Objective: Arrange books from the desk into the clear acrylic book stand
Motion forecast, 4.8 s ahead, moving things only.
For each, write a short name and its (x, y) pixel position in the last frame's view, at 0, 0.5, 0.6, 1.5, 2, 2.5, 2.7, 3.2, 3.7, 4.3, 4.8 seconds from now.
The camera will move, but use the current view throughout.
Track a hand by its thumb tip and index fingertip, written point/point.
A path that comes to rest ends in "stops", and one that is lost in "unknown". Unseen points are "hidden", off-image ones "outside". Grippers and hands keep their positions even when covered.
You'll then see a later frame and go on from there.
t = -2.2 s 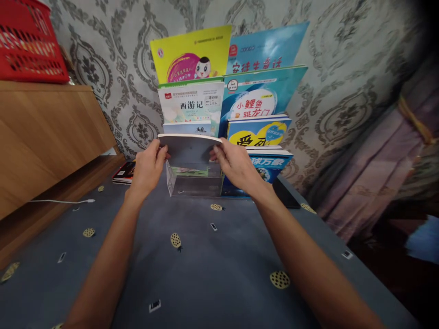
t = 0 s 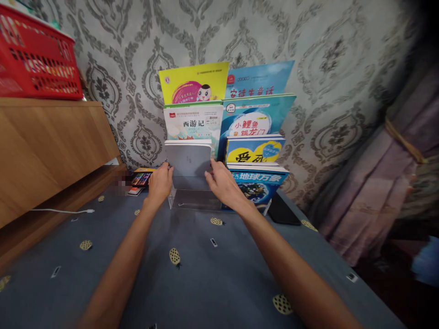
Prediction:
red and black folk culture book: (137, 183) (137, 183) (137, 183) (135, 183) (136, 183) (137, 195) (137, 202) (142, 232) (167, 259) (229, 269) (275, 290)
left hand: (171, 168)/(171, 171) (172, 169)/(170, 170) (172, 169)/(170, 168) (147, 191)/(147, 182) (148, 188)/(150, 182) (145, 204)/(149, 195) (144, 212)/(149, 203) (148, 251)/(156, 236) (146, 251)/(144, 231) (202, 255)/(197, 231) (248, 249)/(253, 242)
right hand: (206, 172)/(202, 159) (207, 171)/(204, 156) (207, 169)/(205, 155) (179, 237)/(177, 230) (181, 253)/(175, 245) (181, 253)/(174, 245) (181, 252)/(174, 246) (183, 247)/(176, 241) (187, 253)/(183, 248) (227, 269)/(216, 259) (280, 283)/(277, 296)

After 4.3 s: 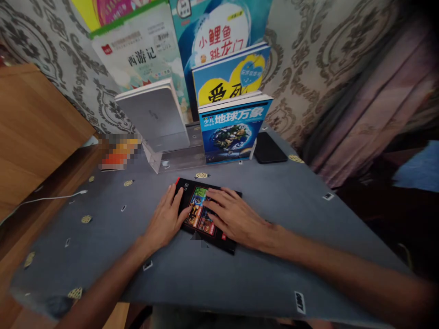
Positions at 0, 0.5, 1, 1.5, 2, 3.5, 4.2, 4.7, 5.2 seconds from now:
red and black folk culture book: (204, 214) (246, 223) (240, 207) (254, 238) (252, 235) (251, 225) (256, 222) (258, 222) (260, 221)
left hand: (188, 207)/(183, 189) (230, 192)/(236, 186) (218, 183)/(226, 177) (217, 202)/(214, 190) (225, 214)/(220, 196) (228, 209)/(224, 189) (231, 206)/(225, 186) (250, 204)/(251, 189) (280, 255)/(299, 247)
right hand: (209, 213)/(201, 207) (254, 215)/(252, 225) (263, 209)/(256, 220) (254, 228)/(255, 236) (243, 208)/(228, 204) (259, 193)/(243, 186) (261, 187)/(245, 182) (263, 185)/(249, 179) (262, 187)/(250, 181)

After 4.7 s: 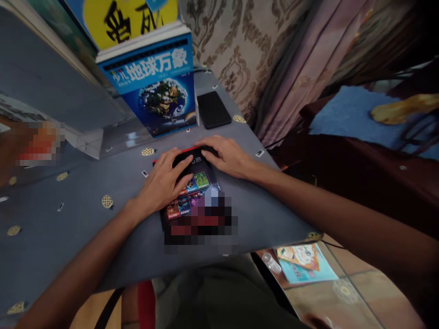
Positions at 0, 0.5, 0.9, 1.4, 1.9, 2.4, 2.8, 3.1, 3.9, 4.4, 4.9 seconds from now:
red and black folk culture book: (192, 192) (191, 190) (191, 190) (189, 190) (191, 195) (191, 194) (200, 195) (200, 191) (194, 193) (169, 190) (171, 190)
left hand: (190, 175)/(193, 158) (211, 216)/(227, 205) (215, 233)/(236, 226) (156, 184)/(164, 167) (151, 232)/(167, 218) (168, 263)/(183, 254) (206, 258)/(219, 248) (206, 249)/(222, 240) (227, 240)/(241, 228) (183, 218)/(173, 222) (197, 198)/(190, 184)
right hand: (203, 152)/(192, 148) (203, 155)/(193, 150) (202, 155)/(192, 151) (202, 156)/(192, 152) (200, 157)/(191, 152) (197, 158)/(191, 152) (200, 155)/(190, 153) (200, 156)/(191, 154) (198, 162)/(191, 155) (202, 154)/(195, 159) (204, 155)/(208, 167)

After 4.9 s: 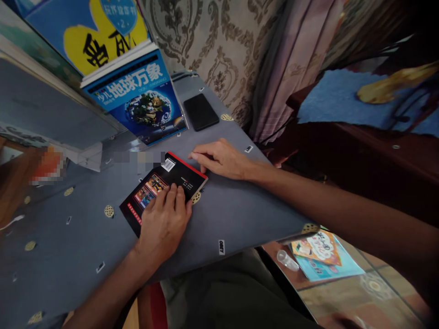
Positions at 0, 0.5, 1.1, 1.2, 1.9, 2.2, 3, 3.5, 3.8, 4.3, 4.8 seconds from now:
red and black folk culture book: (163, 195) (162, 194) (160, 192) (163, 201) (173, 189) (173, 184) (176, 185) (176, 185) (175, 186) (176, 184) (176, 179)
left hand: (189, 199)/(182, 187) (183, 196)/(183, 187) (181, 199)/(180, 189) (164, 197)/(166, 186) (162, 198)/(159, 186) (166, 200)/(160, 185) (195, 218)/(196, 204) (191, 216)/(194, 205) (198, 220)/(195, 205) (161, 180)/(163, 168) (156, 173)/(158, 161)
right hand: (190, 157)/(197, 169) (207, 155)/(196, 156) (202, 180)/(204, 186) (201, 181)/(202, 187) (187, 153)/(181, 154) (187, 155)/(180, 152) (199, 184)/(187, 180) (197, 190)/(189, 183) (204, 217)/(187, 185) (184, 194)/(176, 167) (176, 177)/(173, 157)

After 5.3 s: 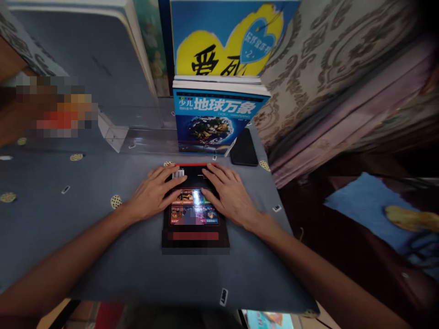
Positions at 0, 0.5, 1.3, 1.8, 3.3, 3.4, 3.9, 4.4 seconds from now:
red and black folk culture book: (195, 203) (193, 213) (195, 214) (193, 213) (193, 229) (191, 228) (194, 294) outside
left hand: (179, 189)/(187, 178) (179, 197)/(187, 186) (175, 196)/(173, 168) (179, 198)/(181, 179) (161, 252)/(174, 224) (162, 253)/(175, 224) (153, 311)/(171, 303) outside/(155, 317)
right hand: (202, 188)/(201, 171) (204, 199)/(202, 178) (173, 192)/(164, 183) (215, 190)/(204, 176) (167, 295)/(174, 256) (192, 289)/(199, 254) outside unknown

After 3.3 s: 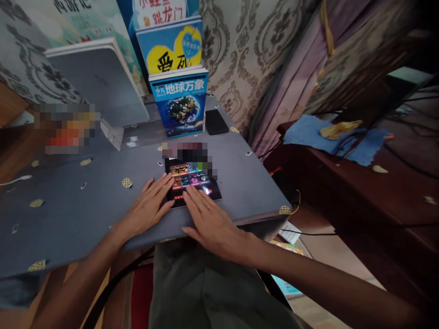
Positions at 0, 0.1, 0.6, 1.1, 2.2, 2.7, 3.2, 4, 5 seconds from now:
red and black folk culture book: (190, 176) (188, 176) (201, 213) (206, 193) (189, 178) (190, 177) (191, 178) (190, 174) (189, 175)
left hand: (172, 202)/(176, 179) (173, 201)/(176, 178) (176, 243)/(185, 220) (158, 193)/(172, 194) (163, 165)/(168, 160) (164, 166)/(169, 160) (168, 162)/(170, 157) (206, 185)/(219, 183) (172, 184)/(179, 171)
right hand: (183, 227)/(180, 194) (201, 218)/(197, 188) (243, 239)/(227, 234) (245, 186)/(240, 190) (201, 157)/(200, 156) (167, 172)/(165, 153) (200, 141)/(192, 141) (201, 143)/(192, 141) (182, 230)/(177, 203)

